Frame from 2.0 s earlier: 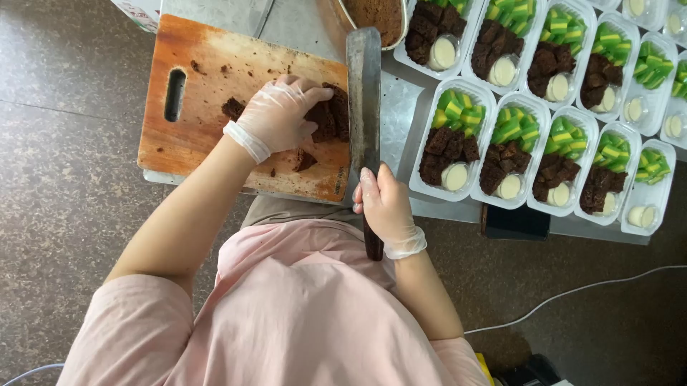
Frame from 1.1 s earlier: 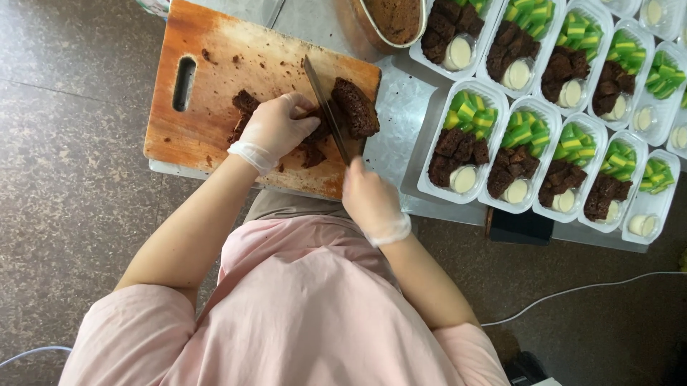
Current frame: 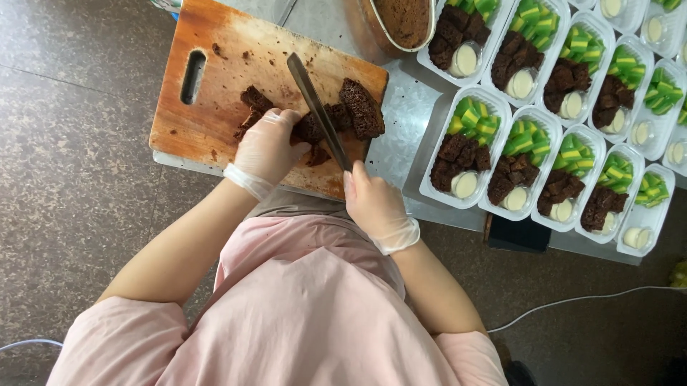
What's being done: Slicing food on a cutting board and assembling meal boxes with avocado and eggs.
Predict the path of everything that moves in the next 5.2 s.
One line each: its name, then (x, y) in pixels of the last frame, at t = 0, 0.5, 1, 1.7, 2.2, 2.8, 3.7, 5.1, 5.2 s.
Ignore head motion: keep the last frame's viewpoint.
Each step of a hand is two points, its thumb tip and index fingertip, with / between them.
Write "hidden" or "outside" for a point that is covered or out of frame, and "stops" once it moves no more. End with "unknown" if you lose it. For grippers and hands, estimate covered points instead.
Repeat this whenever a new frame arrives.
large cleaver with dark wooden handle: (324, 123) (300, 105) (388, 132) (346, 120) (323, 117) (337, 108) stops
thick strip of chocolate cake cubes: (316, 124) (318, 120) (327, 119) (260, 97) (209, 125) (216, 108) (246, 48) outside outside
small chocolate cake chunks: (253, 107) (253, 107) (253, 107) (253, 107) (253, 107) (253, 107) (308, 130) outside outside
left hand: (305, 147)/(295, 116) (304, 142)/(294, 119) (347, 139)/(314, 84) (257, 57)/(280, 68) (165, 80)/(223, 81) (175, 65)/(229, 71) (239, 15)/(255, 6) outside outside
right hand: (346, 177)/(355, 166) (324, 149)/(333, 147) (386, 179)/(384, 184) (347, 170)/(361, 155) (322, 166)/(315, 151) (263, 147)/(268, 81) (287, 145)/(290, 126) outside outside

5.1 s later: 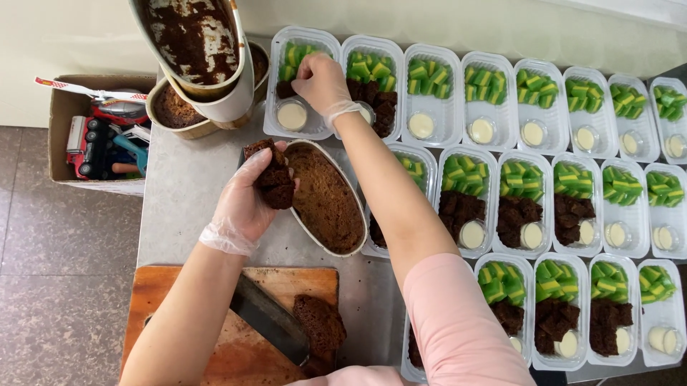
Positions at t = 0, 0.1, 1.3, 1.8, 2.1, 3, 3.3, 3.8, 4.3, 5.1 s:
thick strip of chocolate cake cubes: (272, 175) (272, 175) (322, 92) (330, 85) (329, 95) (319, 92) (322, 97) stops
left hand: (265, 152)/(280, 147) (263, 152)/(278, 147) (314, 72)/(316, 68) (321, 65)/(320, 57) (309, 71)/(305, 59) (315, 67)/(308, 60) (319, 105)/(318, 88) (316, 101)/(320, 91) (321, 93)/(318, 86) (322, 114)/(322, 100)
right hand: (296, 89)/(305, 84) (296, 86)/(305, 81) (327, 95)/(333, 76) (337, 86)/(341, 76) (337, 95)/(341, 79) (323, 107)/(332, 86) (333, 89)/(333, 79) (338, 88)/(332, 75) (322, 105)/(327, 91) (342, 96)/(345, 79)

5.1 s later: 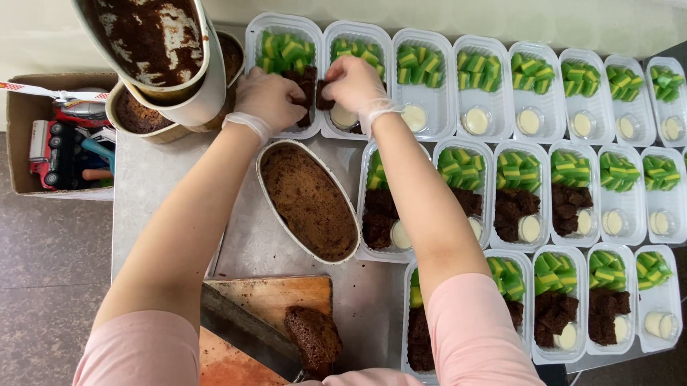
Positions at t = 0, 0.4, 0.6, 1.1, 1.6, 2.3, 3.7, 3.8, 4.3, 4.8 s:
large cleaver with dark wooden handle: (269, 348) (269, 348) (269, 348) (269, 348) (269, 348) (269, 348) (327, 378) outside (303, 376) outside
oval baking tin with brown crumbs: (308, 202) (308, 202) (308, 202) (308, 202) (307, 209) (310, 176) (299, 252) stops
thick strip of chocolate cake cubes: (304, 94) (301, 96) (299, 96) (297, 108) (297, 108) hidden hidden hidden hidden hidden
crusty chocolate cake end piece: (312, 336) (312, 336) (312, 336) (312, 336) (312, 336) (342, 336) outside outside (278, 378) (281, 381)
left hand: (304, 113)/(302, 98) (292, 98)/(296, 83) (287, 93)/(295, 79) (254, 160)/(256, 141) (204, 290)/(213, 271) (327, 351)/(342, 322) outside outside outside outside
right hand: (324, 92)/(327, 73) (305, 119)/(305, 105) (298, 120)/(302, 106) (320, 154)/(325, 149) (328, 179)/(339, 177) (344, 179)/(345, 178) outside outside outside outside

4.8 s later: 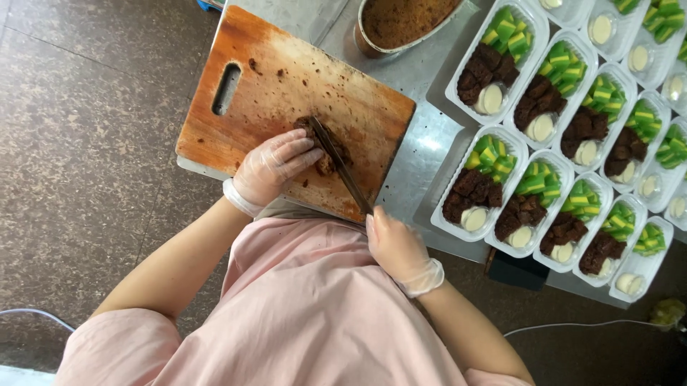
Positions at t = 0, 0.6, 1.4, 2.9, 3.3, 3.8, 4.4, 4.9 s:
large cleaver with dark wooden handle: (349, 182) (329, 157) (364, 146) (323, 152) (306, 119) (352, 120) (344, 121) (317, 147)
crusty chocolate cake end piece: (326, 146) (331, 147) (351, 129) stops
thin strip of chocolate cake cubes: hidden hidden (317, 150) (318, 143) (328, 135) (319, 132) (274, 119) (245, 131)
left hand: (299, 166)/(319, 152) (307, 166)/(316, 152) (324, 150)/(319, 121) (296, 155)/(292, 139) (304, 153)/(301, 136) (326, 150)/(319, 104) (268, 129)/(268, 125) (237, 99)/(246, 91)
right hand: (366, 217)/(374, 211) (348, 190)/(357, 191) (376, 192)/(386, 182) (341, 196)/(350, 186) (324, 163)/(329, 165) (364, 180)/(368, 179) (361, 181)/(365, 181) (326, 194)/(342, 156)

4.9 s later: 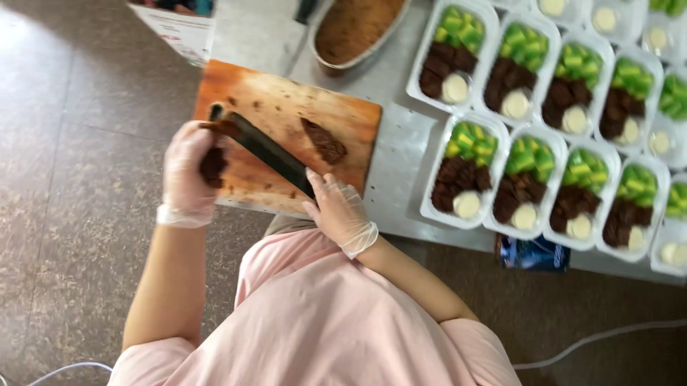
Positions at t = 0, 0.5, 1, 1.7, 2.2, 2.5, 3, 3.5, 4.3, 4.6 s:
large cleaver with dark wooden handle: (288, 167) (261, 166) stops
thin strip of chocolate cake cubes: (214, 159) (286, 161) (276, 128) (265, 93) (271, 59) (263, 53) (288, 40) (287, 25) outside outside
left hand: (200, 133)/(208, 128) (285, 157)/(289, 157) (286, 105)/(299, 102) (270, 73)/(283, 79) (248, 41)/(272, 45) (253, 58)/(261, 50) (273, 60)/(274, 41) (273, 33)/(280, 20) outside outside
right hand: (303, 204)/(309, 169) (306, 161)/(295, 141) (370, 23)/(375, 12) outside (273, 80)/(271, 50) (285, 62)/(272, 36) (291, 49)/(279, 24) (295, 33)/(283, 8) outside outside

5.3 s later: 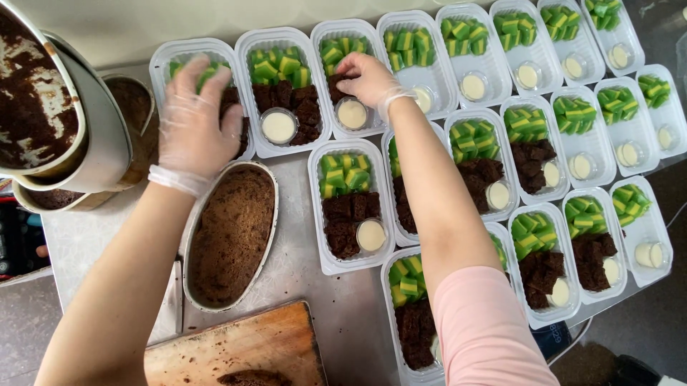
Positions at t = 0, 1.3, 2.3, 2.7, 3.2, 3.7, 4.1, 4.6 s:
large cleaver with dark wooden handle: outside outside outside outside outside outside outside (284, 381)
crusty chocolate cake end piece: (254, 379) (261, 367) (272, 379) (273, 384) (273, 384) (267, 385) (266, 384) (273, 373)
left hand: (235, 114)/(222, 70) (247, 377)/(254, 347) outside/(249, 375) outside/(253, 380) outside outside outside outside
right hand: (338, 87)/(338, 72) outside/(289, 361) outside outside outside/(321, 380) outside/(305, 385) outside outside/(331, 383)

